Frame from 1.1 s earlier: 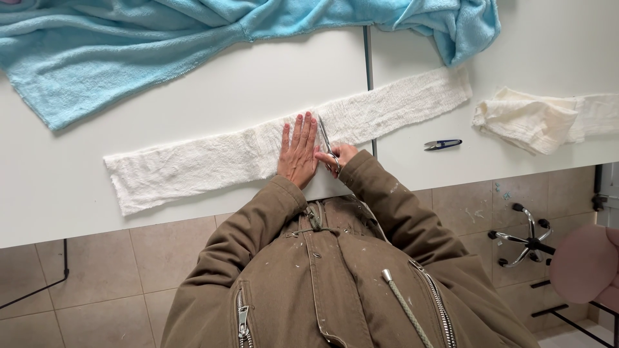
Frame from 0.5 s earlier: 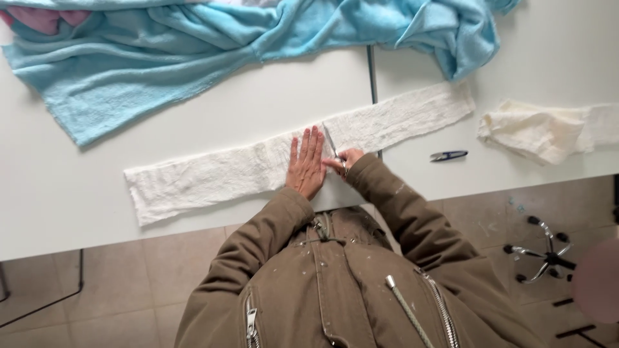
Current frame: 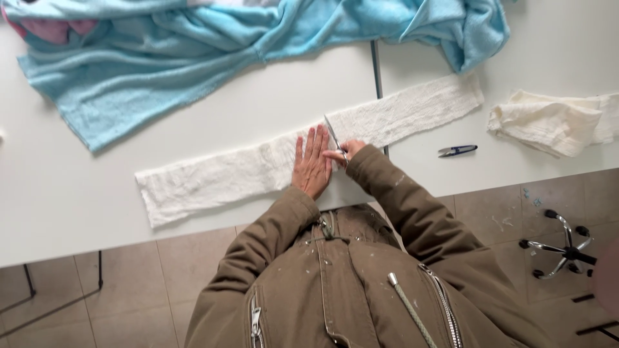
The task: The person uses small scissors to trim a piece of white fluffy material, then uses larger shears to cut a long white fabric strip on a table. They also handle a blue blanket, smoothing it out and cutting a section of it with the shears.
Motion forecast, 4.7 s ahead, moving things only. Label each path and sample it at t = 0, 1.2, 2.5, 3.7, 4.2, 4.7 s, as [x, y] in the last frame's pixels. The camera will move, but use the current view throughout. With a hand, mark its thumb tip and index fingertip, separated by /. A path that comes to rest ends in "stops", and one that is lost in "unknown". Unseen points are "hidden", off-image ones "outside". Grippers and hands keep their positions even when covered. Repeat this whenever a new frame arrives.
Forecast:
metal scissors: [337, 142] [431, 194] [47, 163] [69, 173] [67, 169] [76, 169]
white fabric strip: [408, 112] [444, 121] outside [7, 170] [3, 169] outside
left hand: [328, 155]/[325, 129] [383, 153]/[393, 144] outside outside outside/[7, 157] outside
right hand: [324, 157]/[345, 163] [416, 191]/[413, 194] [28, 177]/[31, 145] [48, 175]/[68, 155] [47, 169]/[65, 149] [56, 168]/[73, 150]

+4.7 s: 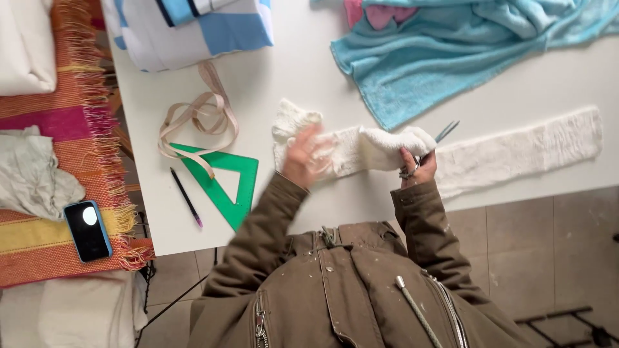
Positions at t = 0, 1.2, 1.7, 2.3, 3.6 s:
metal scissors: [428, 150] [426, 149] [391, 156] [351, 161] [362, 156]
white fabric strip: [360, 149] [362, 148] [353, 149] [305, 158] [314, 153]
small crumpled white fabric scrap: [296, 122] [323, 158] [325, 153] hidden hidden
left hand: [327, 159]/[329, 139] [310, 164]/[313, 160] [314, 165]/[304, 141] [284, 166]/[269, 140] [312, 157]/[310, 136]
right hand: [403, 149]/[419, 133] [401, 150]/[415, 135] [374, 159]/[386, 144] [334, 174]/[338, 164] [345, 164]/[347, 153]

